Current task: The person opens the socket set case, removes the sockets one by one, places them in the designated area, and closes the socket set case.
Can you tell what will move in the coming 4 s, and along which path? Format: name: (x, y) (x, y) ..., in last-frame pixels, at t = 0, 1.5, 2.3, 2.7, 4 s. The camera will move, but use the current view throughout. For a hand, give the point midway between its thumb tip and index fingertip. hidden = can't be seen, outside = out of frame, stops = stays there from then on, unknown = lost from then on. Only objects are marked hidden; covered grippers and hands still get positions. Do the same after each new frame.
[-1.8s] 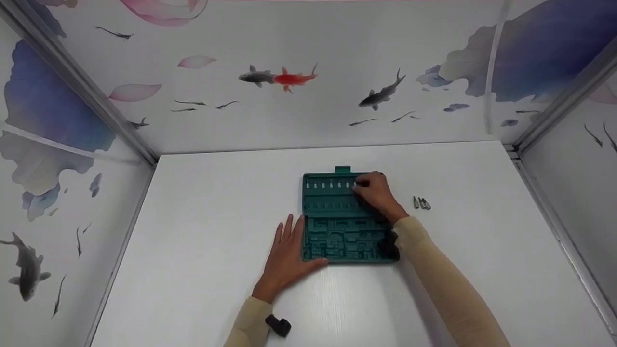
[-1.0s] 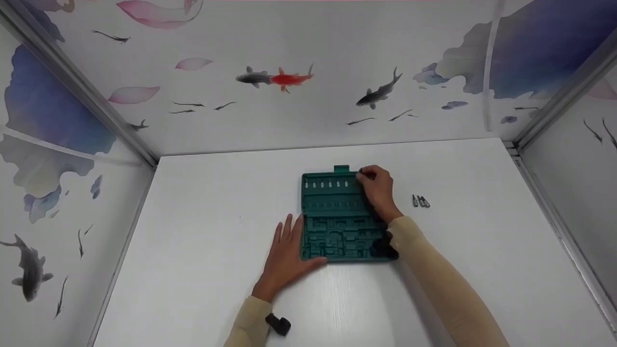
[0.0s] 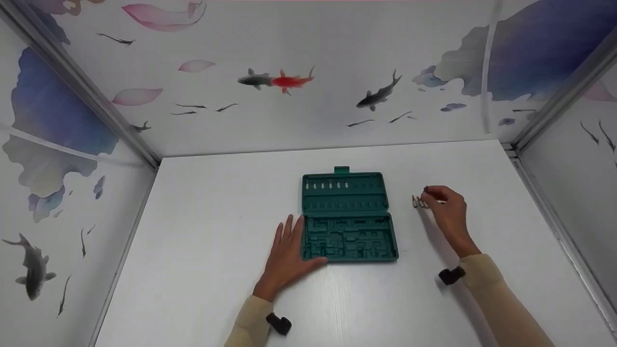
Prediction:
small silver bit socket: (425, 190) (430, 202) stops
right hand: (426, 192) (435, 203) (404, 195) (376, 191) (350, 186)

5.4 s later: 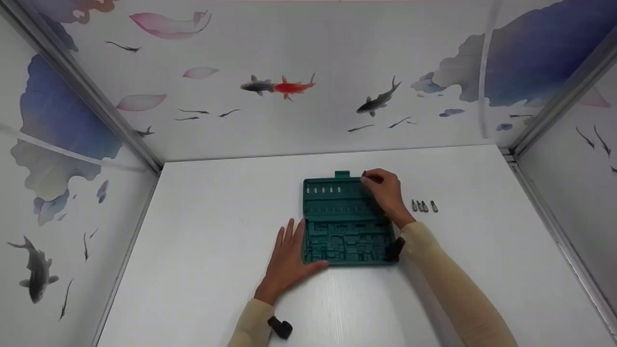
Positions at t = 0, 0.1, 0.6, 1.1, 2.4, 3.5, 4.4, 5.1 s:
small silver bit socket: (364, 174) (373, 175) (410, 190) (441, 199) (435, 206) stops
right hand: (366, 178) (374, 179) (411, 193) (441, 202) (438, 207) (373, 196) (344, 189) (344, 190)

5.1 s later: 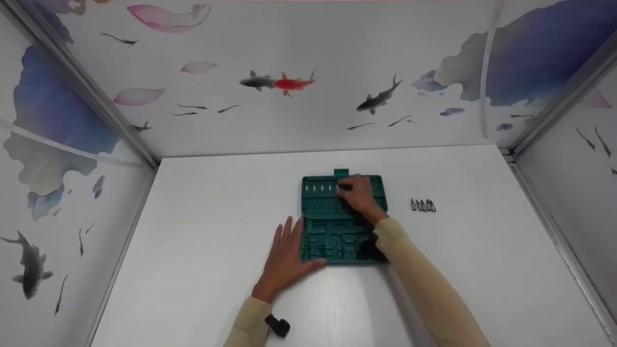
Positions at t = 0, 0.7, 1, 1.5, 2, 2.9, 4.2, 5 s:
small silver bit socket: (337, 187) (338, 185) (344, 180) (378, 181) (423, 194) (438, 204) stops
right hand: (343, 188) (343, 186) (347, 182) (380, 185) (424, 197) (441, 207) (362, 192) (334, 188)

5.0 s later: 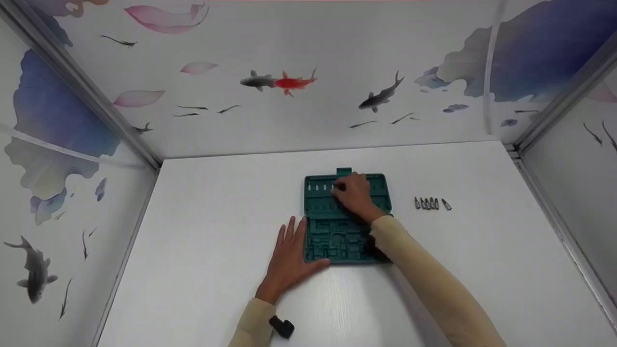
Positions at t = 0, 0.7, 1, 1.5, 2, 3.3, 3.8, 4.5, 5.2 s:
small silver bit socket: (333, 187) (333, 185) (333, 185) (333, 182) (369, 174) (450, 200) (445, 204) stops
right hand: (337, 187) (338, 184) (338, 184) (338, 183) (372, 177) (453, 201) (448, 202) (434, 192) (378, 195)

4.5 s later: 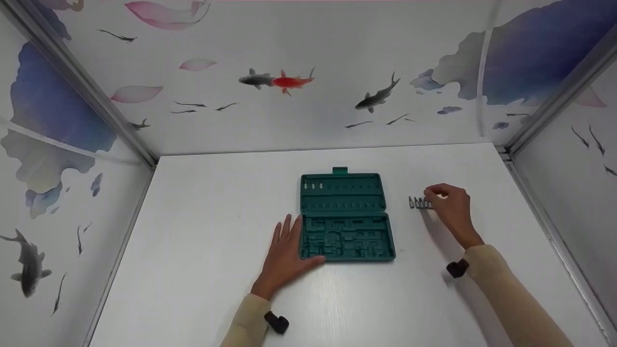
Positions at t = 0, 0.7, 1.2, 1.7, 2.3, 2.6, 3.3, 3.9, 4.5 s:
small silver bit socket: (321, 186) (321, 186) (321, 186) (321, 186) (321, 186) (321, 185) (323, 181) (325, 183) (361, 177)
right hand: (428, 191) (373, 194) (348, 189) (330, 187) (324, 186) (325, 184) (327, 181) (328, 186) (364, 179)

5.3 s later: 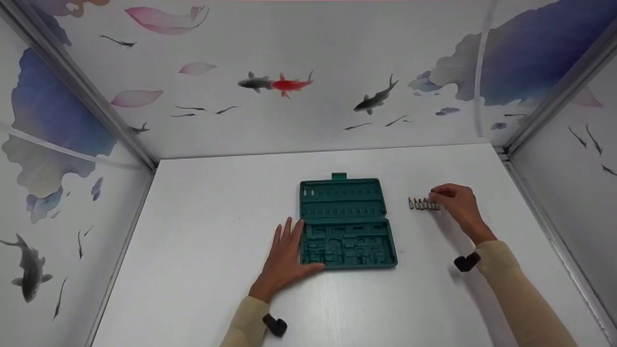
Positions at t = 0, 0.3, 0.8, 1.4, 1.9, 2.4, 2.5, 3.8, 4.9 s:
small silver bit socket: (432, 192) (441, 198) (440, 202) stops
right hand: (433, 194) (443, 198) (442, 202) (429, 198) (385, 199) (352, 197) (347, 195) (318, 194) (317, 191)

